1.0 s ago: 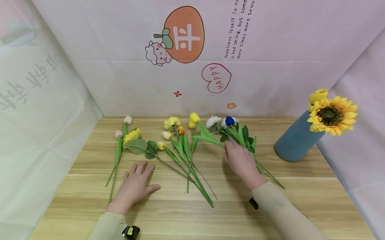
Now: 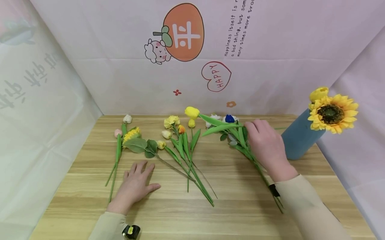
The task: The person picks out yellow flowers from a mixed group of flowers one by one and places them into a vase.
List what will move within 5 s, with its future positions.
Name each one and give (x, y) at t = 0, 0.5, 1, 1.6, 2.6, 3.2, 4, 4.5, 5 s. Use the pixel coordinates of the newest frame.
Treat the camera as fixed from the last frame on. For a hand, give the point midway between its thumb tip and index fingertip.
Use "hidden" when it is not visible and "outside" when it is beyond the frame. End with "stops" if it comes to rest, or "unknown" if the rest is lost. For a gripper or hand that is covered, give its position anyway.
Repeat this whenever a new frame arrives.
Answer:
yellow tulip: (224, 125) (241, 115) (255, 108) (279, 101) (300, 92) (311, 93) (312, 107) stops
right hand: (254, 126) (273, 113) (286, 109) (305, 107) (316, 104) (324, 113) (269, 130) (225, 143) (205, 156)

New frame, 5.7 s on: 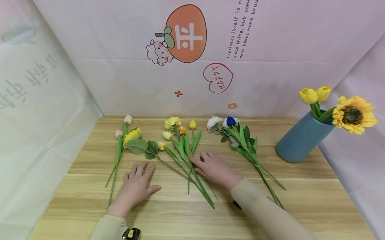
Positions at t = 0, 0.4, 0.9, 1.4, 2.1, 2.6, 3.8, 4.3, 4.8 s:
yellow tulip: (192, 147) (194, 148) (201, 149) (209, 149) (214, 147) (216, 137) (253, 115) (277, 107) (301, 101)
right hand: (196, 164) (197, 164) (203, 166) (217, 158) (225, 153) (233, 141) (282, 114) (299, 109) (314, 106)

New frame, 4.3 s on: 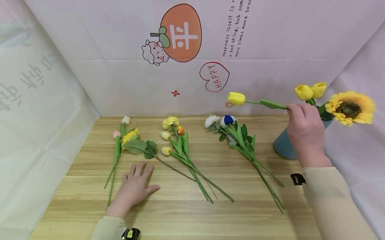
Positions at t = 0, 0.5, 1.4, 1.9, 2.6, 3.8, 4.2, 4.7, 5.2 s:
yellow tulip: (273, 105) (296, 98) (310, 100) (315, 104) stops
right hand: (295, 107) (309, 103) (320, 110) (322, 113) (322, 120) (225, 155) (210, 167) (204, 173) (208, 172)

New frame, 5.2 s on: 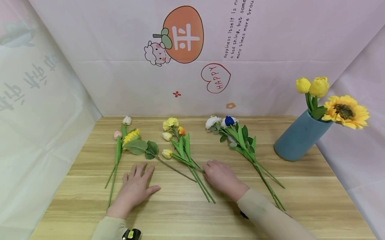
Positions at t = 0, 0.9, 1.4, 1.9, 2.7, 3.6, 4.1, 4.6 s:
pale yellow tulip: (192, 165) (203, 154) (218, 138) (243, 126) (265, 112) (312, 102) (323, 106) (327, 109)
right hand: (209, 173) (227, 153) (247, 136) (272, 124) (293, 113) (320, 112) (326, 115) (328, 120)

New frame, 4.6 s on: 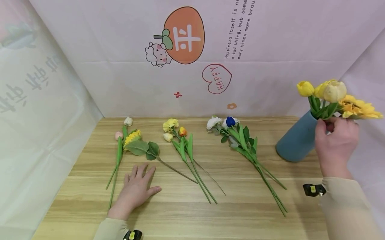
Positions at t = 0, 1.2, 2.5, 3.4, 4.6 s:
orange-yellow tulip: (190, 155) (190, 155) (191, 156) (202, 150) (234, 127)
right hand: (331, 120) (231, 142) (199, 168) (213, 159) (258, 131)

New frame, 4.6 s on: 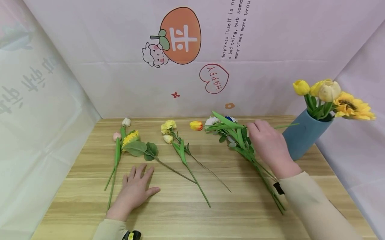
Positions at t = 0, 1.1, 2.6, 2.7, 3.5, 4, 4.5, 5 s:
orange-yellow tulip: (232, 127) (253, 118) (290, 100) (291, 100) (314, 108) stops
right hand: (256, 130) (281, 120) (311, 107) (312, 107) (324, 116) (322, 124) (270, 133) (232, 139)

